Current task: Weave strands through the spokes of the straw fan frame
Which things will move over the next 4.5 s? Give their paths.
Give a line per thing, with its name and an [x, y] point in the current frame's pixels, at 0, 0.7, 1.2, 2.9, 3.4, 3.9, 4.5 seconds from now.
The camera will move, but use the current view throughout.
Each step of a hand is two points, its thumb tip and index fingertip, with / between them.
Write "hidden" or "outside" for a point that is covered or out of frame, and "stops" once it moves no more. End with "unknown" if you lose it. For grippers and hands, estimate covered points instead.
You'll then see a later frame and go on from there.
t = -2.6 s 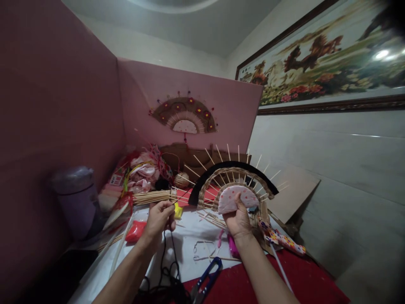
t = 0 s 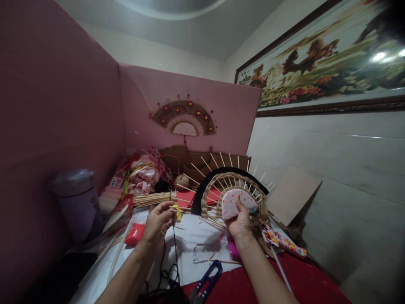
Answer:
straw fan frame with wooden spokes: [233, 188] [232, 189] [230, 186] [229, 189] [227, 190] stops
black yarn strand: [175, 247] [174, 247] [169, 248] [170, 270] [163, 262] [164, 254] [176, 263]
left hand: [177, 210]/[173, 203] [174, 208]/[167, 202] [171, 212]/[162, 209] [184, 217]/[186, 218] [175, 214]/[177, 215] [177, 210]/[175, 207] [196, 226]/[192, 231]
right hand: [236, 196]/[234, 195] [234, 195]/[234, 196] [231, 195]/[231, 195] [232, 196]/[229, 197] [227, 197]/[229, 196] unknown

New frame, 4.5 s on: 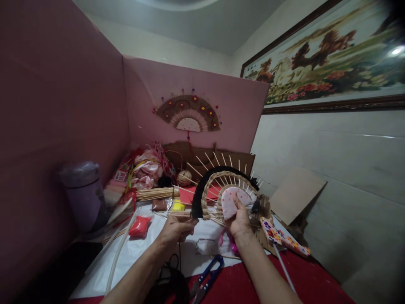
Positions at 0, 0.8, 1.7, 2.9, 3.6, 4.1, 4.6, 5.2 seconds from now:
straw fan frame with wooden spokes: [228, 188] [226, 187] [229, 189] [223, 193] [221, 192] [218, 197] [218, 200] [217, 202]
black yarn strand: [178, 256] [176, 257] [172, 260] [165, 246] [171, 261] [162, 251] [158, 253] [156, 245]
left hand: [199, 221]/[194, 225] [196, 218]/[194, 223] [191, 211]/[191, 215] [179, 203]/[174, 209] [193, 217]/[187, 224] [180, 205]/[173, 213] [179, 210]/[176, 214] [179, 204]/[173, 210]
right hand: [233, 193]/[231, 193] [231, 192]/[229, 193] [235, 194]/[233, 192] [228, 196]/[228, 195] [227, 195]/[225, 194] [225, 197]/[223, 195] [224, 201]/[222, 197] [222, 202]/[219, 199]

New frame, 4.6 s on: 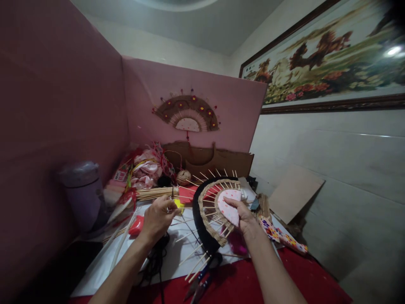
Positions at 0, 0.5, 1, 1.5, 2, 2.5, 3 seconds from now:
straw fan frame with wooden spokes: [218, 199] [216, 200] [219, 200] [220, 192] [219, 189] [221, 187] hidden
black yarn strand: [158, 252] [157, 243] [157, 244] [170, 252] [172, 259] [174, 251] [178, 247]
left hand: [179, 209]/[176, 213] [179, 203]/[173, 209] [171, 201]/[173, 199] [195, 219]/[193, 226] [196, 222]/[196, 226] [194, 216]/[194, 224] [196, 212]/[192, 221]
right hand: [223, 200]/[221, 196] [221, 201]/[219, 198] [225, 195]/[219, 194] [228, 193]/[226, 191] stops

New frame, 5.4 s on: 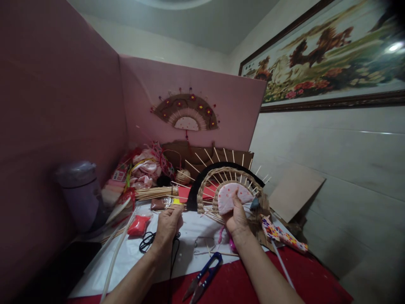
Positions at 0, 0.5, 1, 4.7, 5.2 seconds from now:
left hand: [184, 204]/[178, 223] [186, 204]/[180, 220] [186, 205]/[178, 222] [182, 210]/[187, 207] [183, 207]/[185, 209]

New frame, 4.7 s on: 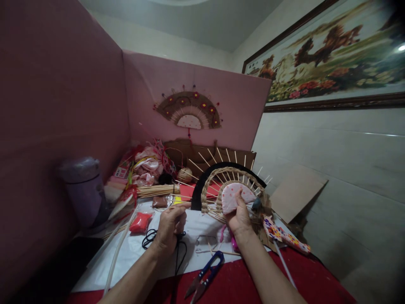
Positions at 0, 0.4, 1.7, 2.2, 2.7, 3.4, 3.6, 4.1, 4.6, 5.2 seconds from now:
straw fan frame with wooden spokes: [228, 183] [228, 183] [229, 183] [230, 184] [229, 182] [229, 182] [229, 182] [238, 182] [248, 182] [237, 182]
black yarn strand: [178, 246] [178, 246] [178, 246] [177, 244] [177, 245] [177, 246] [176, 246] [174, 251] [175, 246] [197, 238]
left hand: [185, 208]/[189, 205] [186, 205]/[188, 207] [186, 203]/[185, 208] [187, 207]/[185, 205] [190, 208]/[188, 208] [193, 208]/[190, 210] [192, 208]/[190, 209] [192, 212]/[191, 214] [182, 210]/[183, 211] [197, 208]/[199, 209]

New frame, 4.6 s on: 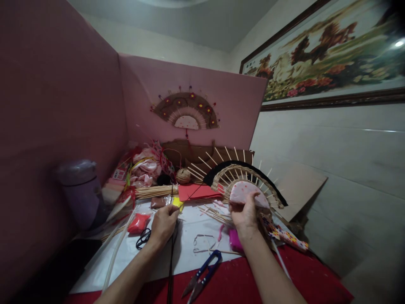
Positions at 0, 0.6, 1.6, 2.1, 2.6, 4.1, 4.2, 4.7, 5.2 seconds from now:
straw fan frame with wooden spokes: [245, 181] [234, 181] [181, 218] [181, 219] [177, 217] [167, 213] [167, 213] stops
black yarn strand: [172, 247] [193, 238] hidden hidden [201, 275] [221, 244] [222, 242] [226, 235] [225, 235]
left hand: [179, 210]/[181, 211] [193, 208]/[196, 209] [170, 195]/[173, 195] [171, 198]/[175, 198] [167, 196]/[172, 195] [156, 191]/[158, 188] [155, 191]/[156, 188] stops
right hand: [256, 187]/[242, 187] [215, 199]/[218, 194] unknown

